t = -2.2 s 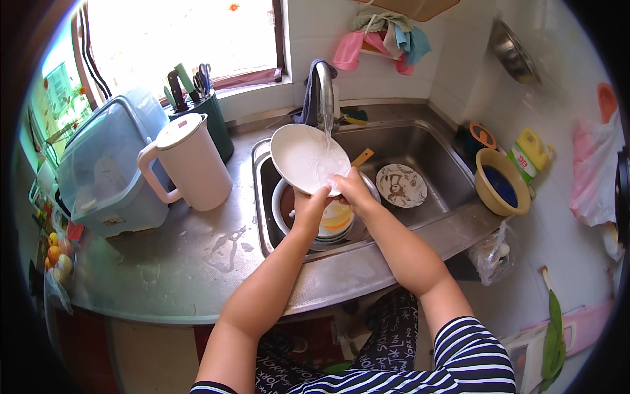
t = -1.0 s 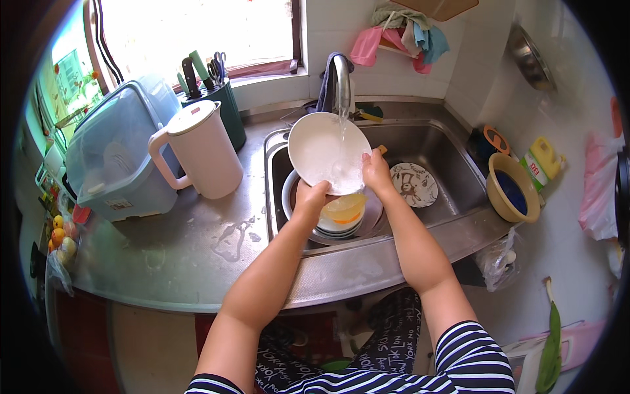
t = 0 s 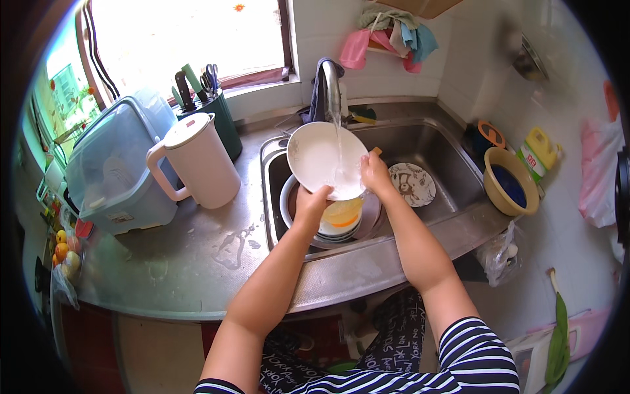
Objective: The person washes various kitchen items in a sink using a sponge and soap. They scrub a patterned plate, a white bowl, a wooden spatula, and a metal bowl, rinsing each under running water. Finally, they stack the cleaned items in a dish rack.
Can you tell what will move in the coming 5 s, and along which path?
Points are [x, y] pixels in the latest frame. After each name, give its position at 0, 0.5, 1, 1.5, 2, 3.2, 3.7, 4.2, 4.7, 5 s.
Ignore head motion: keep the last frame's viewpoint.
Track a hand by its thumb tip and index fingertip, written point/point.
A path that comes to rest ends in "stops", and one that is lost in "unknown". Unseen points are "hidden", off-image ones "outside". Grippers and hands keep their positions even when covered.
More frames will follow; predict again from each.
white round plate: [328, 161] [326, 160] [343, 174] [342, 179] [340, 170] [338, 171] [332, 175] [323, 176] stops
left hand: [330, 191]/[327, 177] [328, 186]/[327, 172] [305, 168]/[330, 173] [304, 167]/[324, 173] [332, 192]/[336, 181] [303, 170]/[311, 170] [305, 172]/[305, 170] [283, 168]/[300, 175] stops
right hand: [358, 160]/[365, 161] [360, 163]/[368, 157] [333, 173]/[338, 151] [365, 162]/[368, 153] [371, 158]/[377, 158] [364, 147]/[359, 139] [366, 148]/[358, 147] [342, 178]/[349, 142] [350, 179]/[351, 143] [349, 180]/[350, 143]

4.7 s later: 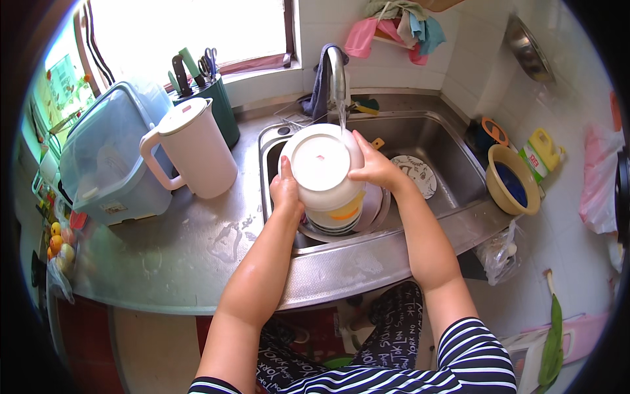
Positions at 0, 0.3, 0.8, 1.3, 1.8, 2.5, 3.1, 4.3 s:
white round plate: [323, 166] [322, 166] [323, 166] [333, 164] [343, 155] [339, 158] [163, 226] [95, 267]
left hand: [283, 156]/[297, 163] [284, 156]/[295, 165] [283, 157]/[295, 166] [286, 165]/[302, 165] [294, 160]/[320, 162] [309, 159]/[318, 147] [131, 221]/[152, 209] [106, 230]/[97, 227]
right hand: [352, 169]/[354, 132] [351, 171]/[353, 132] [353, 161]/[352, 132] [361, 134]/[361, 135] [377, 123]/[379, 127] [406, 122]/[388, 135] [366, 159]/[368, 157] [343, 180]/[343, 177]

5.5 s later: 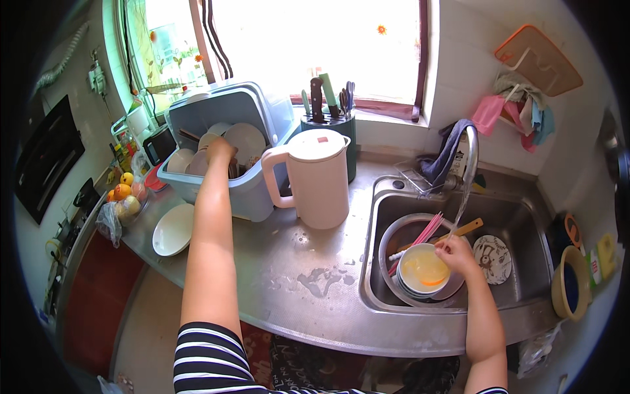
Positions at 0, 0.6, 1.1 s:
white shallow dish: [215, 138] [191, 124] [417, 243]
left hand: [235, 147]/[229, 151] [158, 108]/[165, 115] [402, 260]/[386, 255]
right hand: [438, 252]/[439, 248] [434, 249]/[434, 246] [451, 214]/[435, 227]

